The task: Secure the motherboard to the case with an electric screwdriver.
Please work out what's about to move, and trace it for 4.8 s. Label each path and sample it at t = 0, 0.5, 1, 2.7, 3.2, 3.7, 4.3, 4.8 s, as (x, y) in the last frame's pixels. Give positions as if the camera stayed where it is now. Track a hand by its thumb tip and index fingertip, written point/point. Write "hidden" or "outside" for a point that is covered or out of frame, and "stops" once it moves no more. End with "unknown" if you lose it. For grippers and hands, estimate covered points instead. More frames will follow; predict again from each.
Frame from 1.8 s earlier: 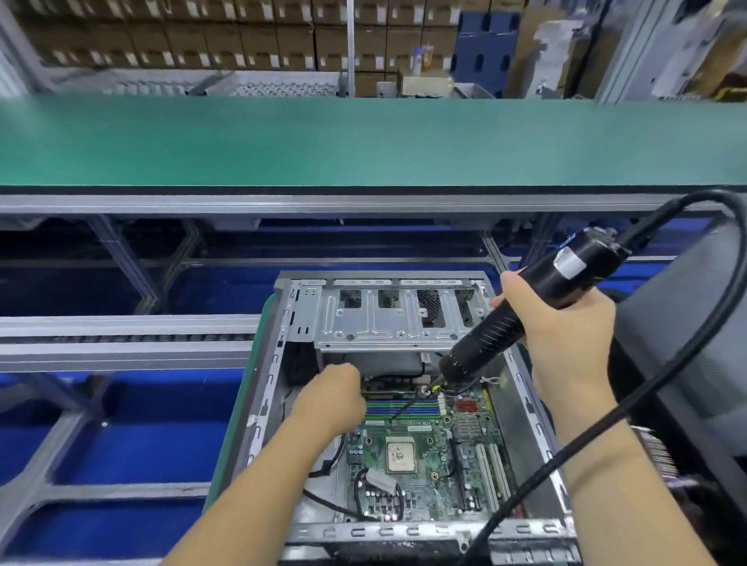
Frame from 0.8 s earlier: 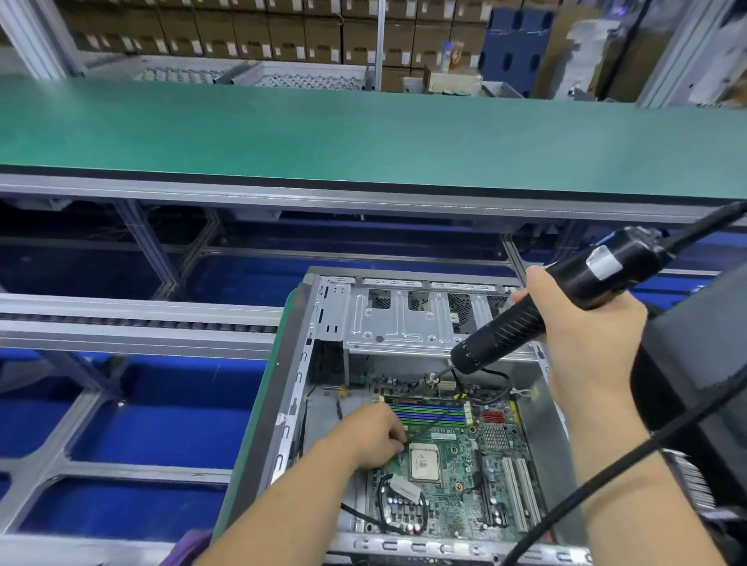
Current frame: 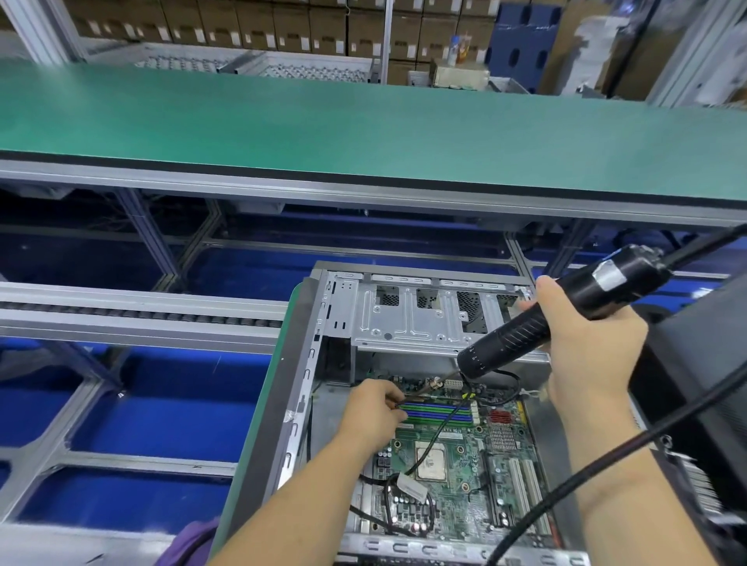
black electric screwdriver: (561, 309) (567, 309) (564, 311) hidden hidden (455, 342) (445, 348) (442, 346)

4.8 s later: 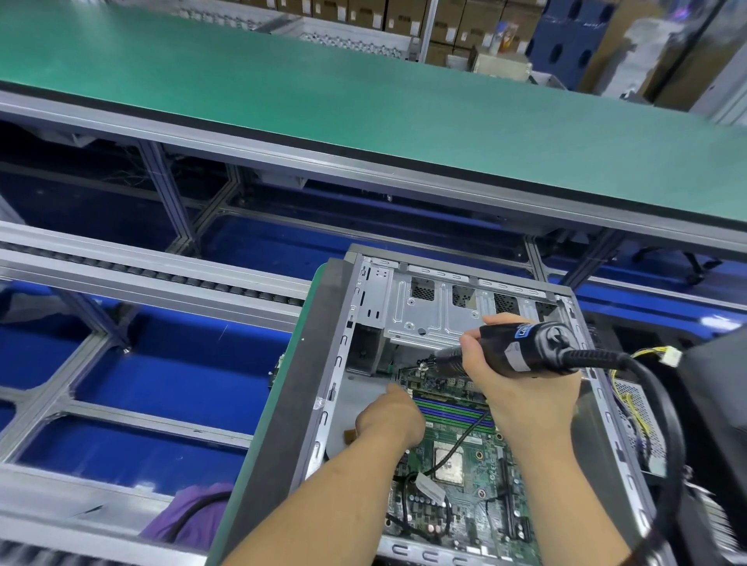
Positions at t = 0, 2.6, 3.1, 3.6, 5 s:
right hand: (460, 345)/(480, 327) (460, 344)/(476, 324) (459, 352)/(473, 339) (454, 347)/(485, 342) (456, 345)/(476, 331)

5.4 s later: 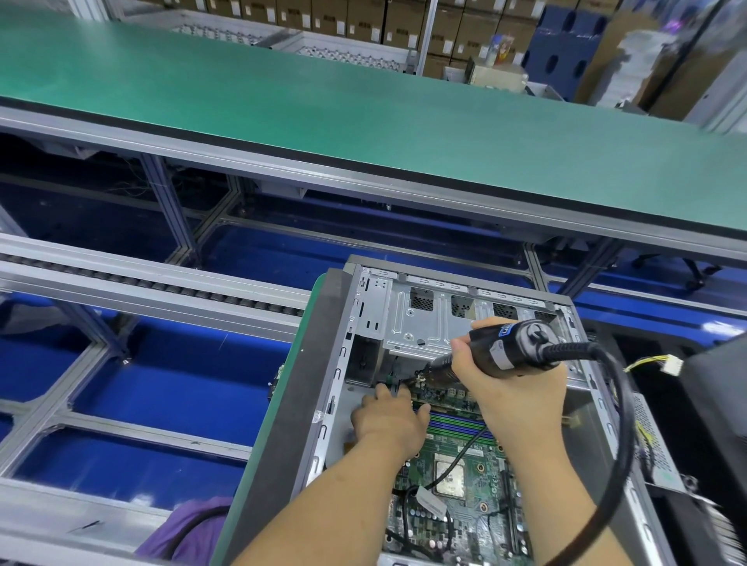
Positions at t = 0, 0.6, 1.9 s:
right hand: (459, 346)/(469, 326) (448, 349)/(462, 341) (458, 354)/(477, 343)

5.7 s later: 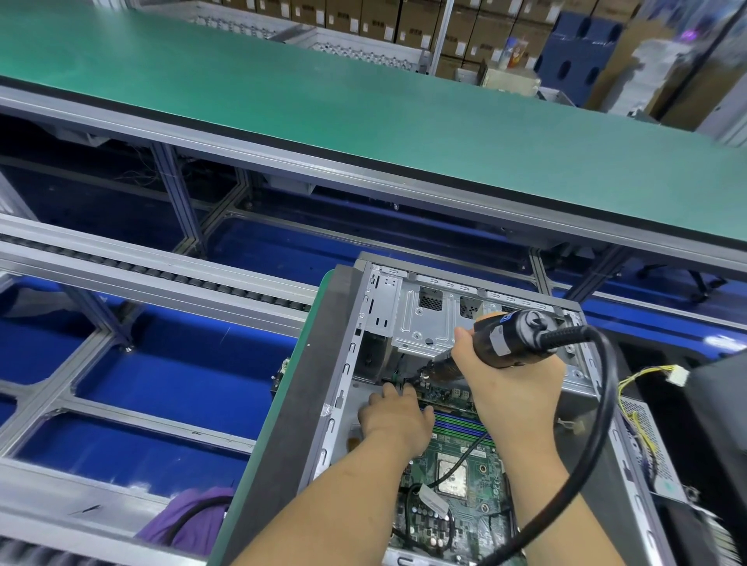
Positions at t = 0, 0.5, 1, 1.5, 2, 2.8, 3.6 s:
black electric screwdriver: hidden hidden (493, 351) (501, 355) (502, 354) (571, 375) (675, 301)
left hand: (425, 408)/(402, 393) (425, 411)/(401, 393) (424, 408)/(402, 389) (423, 407)/(395, 398) (413, 412)/(396, 401) (409, 391)/(408, 382) (408, 393)/(413, 400)

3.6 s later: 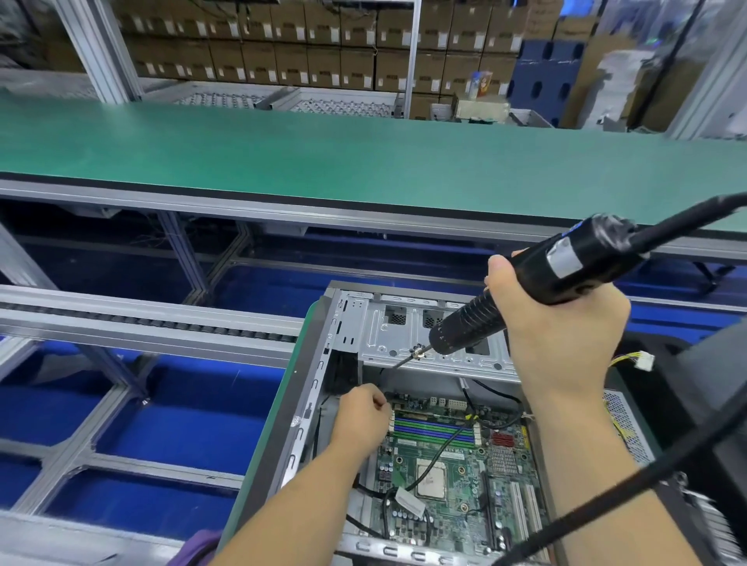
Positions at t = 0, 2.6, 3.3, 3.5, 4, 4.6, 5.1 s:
black electric screwdriver: (525, 286) (470, 217) (412, 271) (407, 277) (406, 278) (444, 231) (523, 281)
right hand: (497, 262)/(513, 291) (436, 206)/(462, 225) (382, 262)/(400, 264) (376, 266)/(394, 273) (378, 270)/(395, 272) (409, 220)/(440, 245) (490, 255)/(500, 280)

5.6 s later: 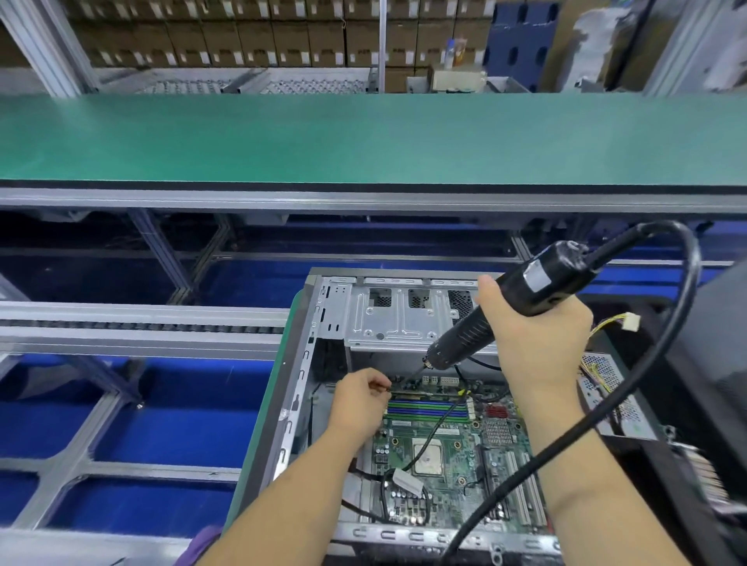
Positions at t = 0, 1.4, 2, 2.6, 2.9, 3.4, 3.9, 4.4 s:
black electric screwdriver: (508, 303) (492, 308) (438, 331) (418, 340) (418, 339) (416, 338) (410, 338) (408, 338)
left hand: (385, 392)/(391, 386) (383, 397)/(392, 383) (384, 399)/(374, 410) (384, 399)/(374, 409) (385, 399)/(374, 408) (384, 399)/(368, 401) stops
right hand: (483, 279)/(494, 297) (467, 295)/(470, 288) (410, 325)/(415, 319) (393, 337)/(404, 316) (393, 334)/(405, 316) (389, 335)/(401, 316) (385, 338)/(392, 324) (382, 338)/(391, 325)

